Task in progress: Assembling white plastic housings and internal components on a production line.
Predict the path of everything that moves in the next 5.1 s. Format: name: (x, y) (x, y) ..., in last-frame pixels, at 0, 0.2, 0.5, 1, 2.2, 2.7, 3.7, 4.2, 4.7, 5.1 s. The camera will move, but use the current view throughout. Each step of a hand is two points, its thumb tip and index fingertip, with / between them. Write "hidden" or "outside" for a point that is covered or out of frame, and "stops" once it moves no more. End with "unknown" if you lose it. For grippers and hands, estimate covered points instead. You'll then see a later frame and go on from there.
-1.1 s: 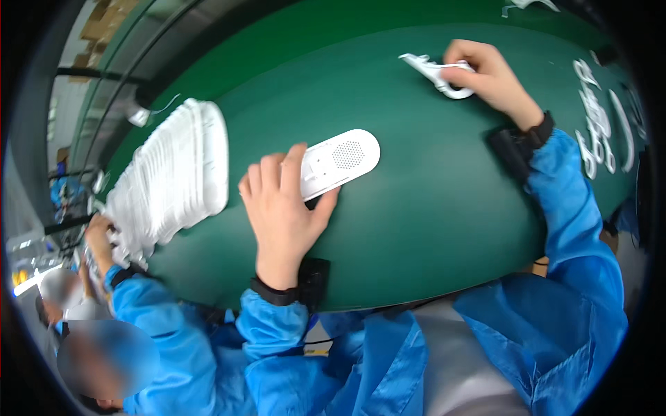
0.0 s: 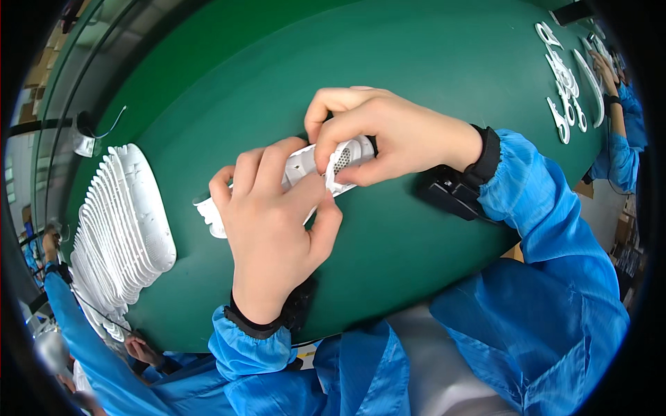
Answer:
white oblong housing with speaker grille: (286, 182) (290, 184) (291, 183) (282, 183) outside outside stops
white ring-ended plastic insert: (339, 166) (346, 162) (339, 158) (310, 160) outside outside stops
white oblong housing with speaker grille: (83, 137) (83, 137) (83, 137) (83, 137) (83, 137) (115, 55) (165, 103) (189, 82) (323, 26) (420, 94)
left hand: (318, 195)/(310, 186) (323, 193)/(314, 189) (320, 196)/(314, 175) (308, 187)/(293, 164) (190, 90)/(179, 85) (150, 69)/(138, 68) (86, 136)/(87, 132) (96, 109)/(102, 101) (189, 54)/(155, 50) (251, 162)/(224, 138)
right hand: (346, 178)/(327, 169) (348, 179)/(328, 168) (351, 176)/(318, 145) (327, 176)/(318, 154) (370, 15)/(357, 2) (359, 41)/(344, 20) (352, 33)/(349, 33) (346, 40)/(343, 39) (337, 61)/(332, 52) (340, 79)/(332, 71)

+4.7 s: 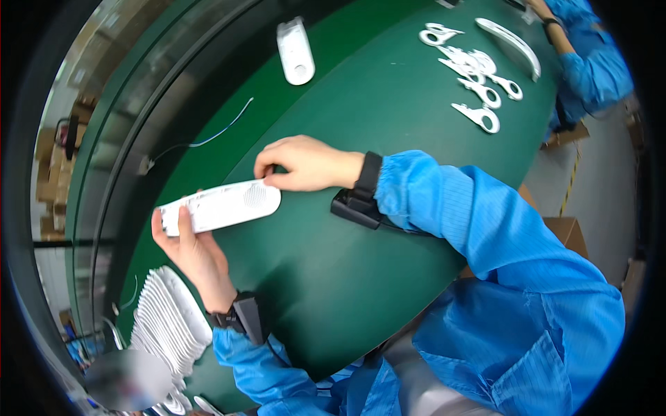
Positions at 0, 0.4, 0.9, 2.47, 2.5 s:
white oblong housing with speaker grille: (221, 206) (271, 226) (213, 266) (228, 248) (229, 248)
white ring-ended plastic insert: (478, 116) (478, 116) (482, 114) (284, 219) (285, 219)
left hand: (182, 210)/(162, 207) (233, 267)/(216, 257) (275, 235)/(268, 224) (273, 232)/(263, 236) (274, 232)/(263, 238)
right hand: (269, 184)/(266, 177) (275, 196)/(270, 191) (493, 126)/(498, 115) (300, 217)/(284, 199) (300, 217)/(284, 199)

